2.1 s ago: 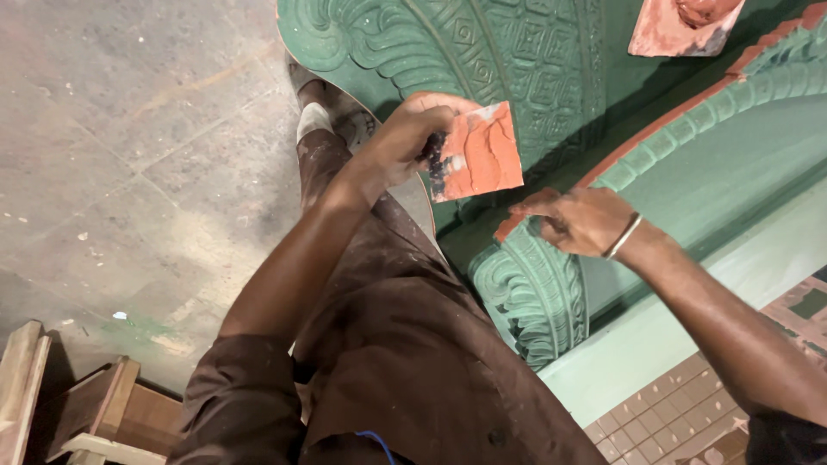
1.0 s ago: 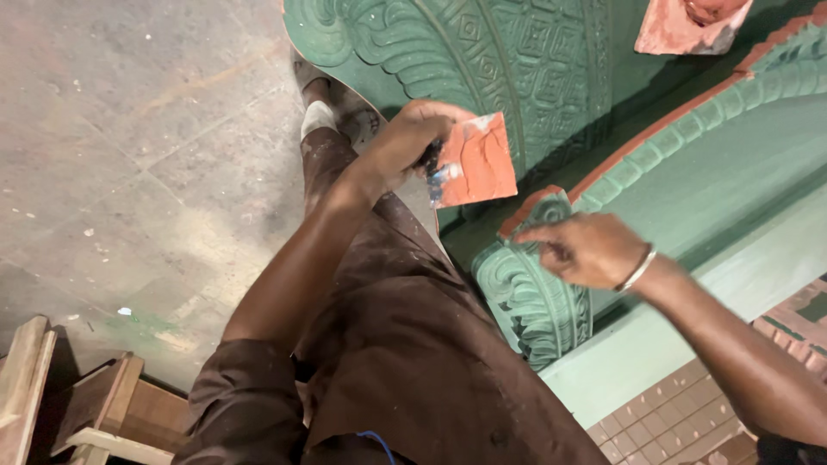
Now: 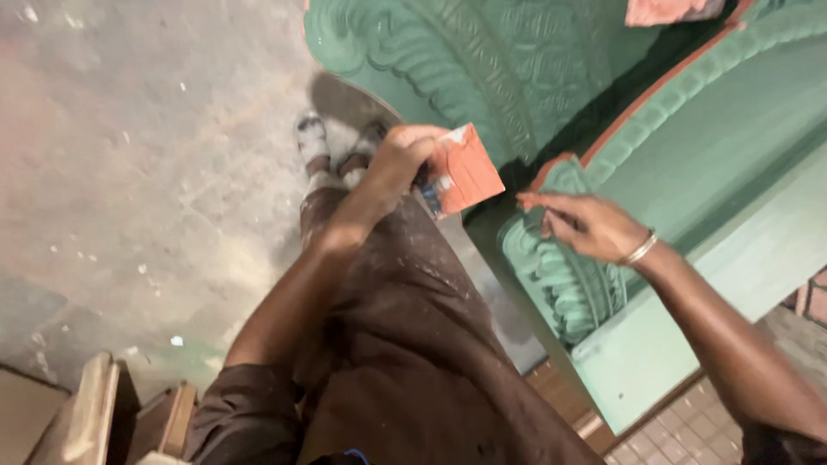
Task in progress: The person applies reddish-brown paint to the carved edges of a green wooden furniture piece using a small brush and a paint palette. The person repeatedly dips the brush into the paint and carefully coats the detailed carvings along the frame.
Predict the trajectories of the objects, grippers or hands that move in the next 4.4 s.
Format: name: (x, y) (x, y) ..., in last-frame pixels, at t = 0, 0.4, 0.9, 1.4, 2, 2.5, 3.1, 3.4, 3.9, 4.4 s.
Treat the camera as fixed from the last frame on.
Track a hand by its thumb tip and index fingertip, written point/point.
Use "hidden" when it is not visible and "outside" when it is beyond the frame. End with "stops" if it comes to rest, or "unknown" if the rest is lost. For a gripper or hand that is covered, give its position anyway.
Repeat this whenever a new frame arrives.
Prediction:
paint-covered flat scraper blade: (460, 171) (451, 194) (456, 204) (458, 205) (458, 200) (467, 205) (456, 205) (503, 225) (450, 198) (479, 203)
left hand: (436, 144)/(455, 147) (423, 172)/(444, 170) (426, 185)/(445, 179) (427, 188)/(446, 182) (427, 182)/(443, 176) (441, 186)/(461, 170) (427, 185)/(447, 177) (482, 189)/(504, 182) (421, 177)/(442, 168) (455, 178)/(473, 170)
right hand: (547, 220)/(520, 193) (548, 213)/(514, 203) (535, 224)/(508, 211) (537, 227)/(512, 212) (562, 247)/(522, 218) (555, 227)/(515, 194) (561, 245)/(527, 209) (539, 247)/(514, 193) (560, 218)/(524, 210) (538, 236)/(507, 212)

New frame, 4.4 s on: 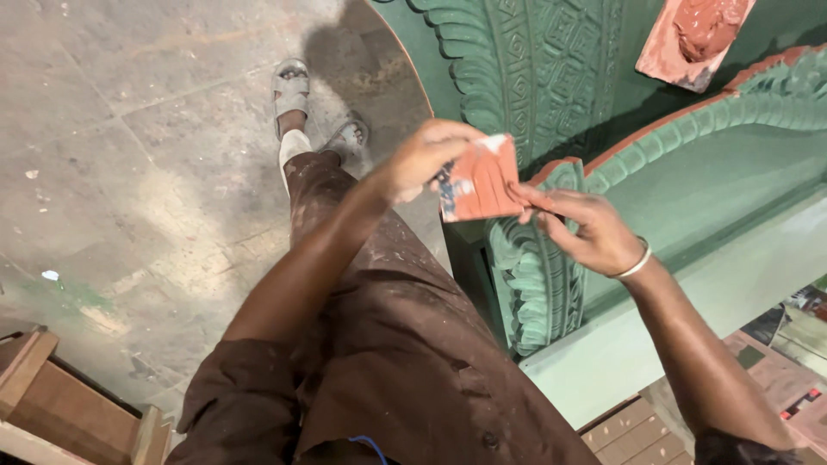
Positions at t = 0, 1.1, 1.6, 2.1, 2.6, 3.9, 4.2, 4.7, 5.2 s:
paint-covered flat scraper blade: (481, 180) (433, 154) (424, 170) (401, 179) (405, 224) (427, 295) (419, 296) (433, 311) (444, 319)
left hand: (465, 145)/(483, 143) (405, 120)/(427, 121) (402, 131)/(423, 135) (374, 145)/(399, 149) (375, 201)/(397, 196) (397, 278)/(415, 270) (390, 284)/(409, 274) (406, 299)/(426, 292) (419, 305)/(438, 297)
right hand: (540, 222)/(517, 188) (509, 234)/(499, 202) (514, 249)/(499, 210) (505, 262)/(485, 234) (529, 269)/(489, 247) (524, 284)/(491, 260) (534, 350)/(493, 324) (540, 337)/(497, 322) (536, 378)/(505, 359)

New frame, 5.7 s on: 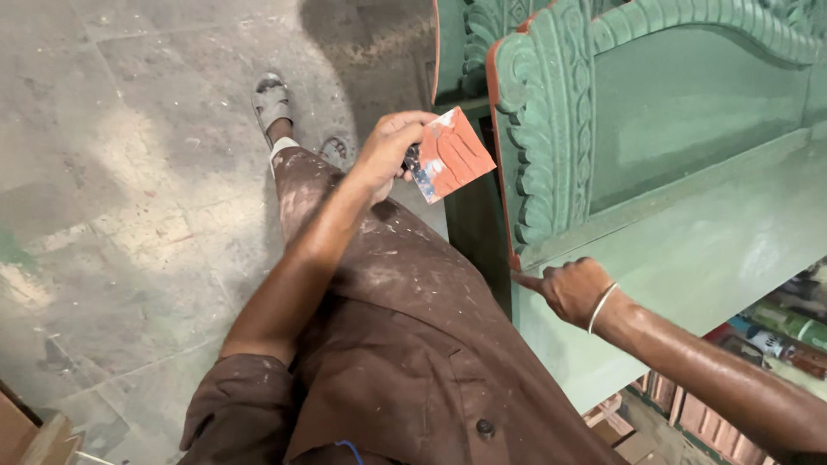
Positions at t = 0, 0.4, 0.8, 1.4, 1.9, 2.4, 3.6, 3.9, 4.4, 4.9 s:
paint-covered flat scraper blade: (451, 155) (449, 157) (449, 167) (475, 219) (449, 154) (388, 72) outside hidden hidden hidden
left hand: (422, 127)/(443, 124) (422, 132)/(443, 130) (424, 141)/(445, 138) (480, 173)/(497, 184) (449, 117)/(459, 132) (414, 23)/(429, 63) outside unknown
right hand: (549, 279)/(512, 265) (552, 277)/(512, 261) (548, 289)/(512, 273) (543, 257)/(541, 204) (474, 238)/(482, 193) (438, 172)/(473, 105) outside unknown

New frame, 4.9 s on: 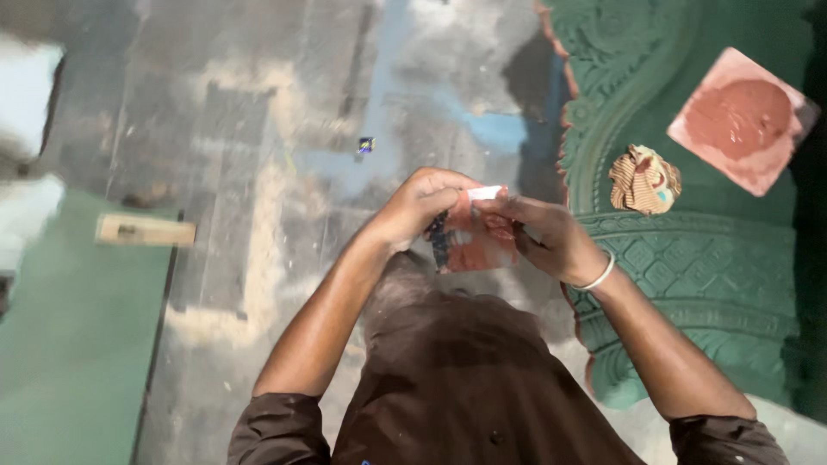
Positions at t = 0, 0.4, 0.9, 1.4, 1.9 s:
paint-covered flat scraper blade: (474, 232) (511, 119) (641, 61) (754, 100) (730, 106)
left hand: (460, 198)/(480, 198) (502, 85)/(520, 95) (633, 38)/(635, 57) (723, 94)/(730, 94) (690, 79)/(681, 90)
right hand: (515, 236)/(481, 203) (521, 162)/(519, 123) (660, 101)/(709, 14) (730, 108)/(725, 105) (709, 108)/(737, 100)

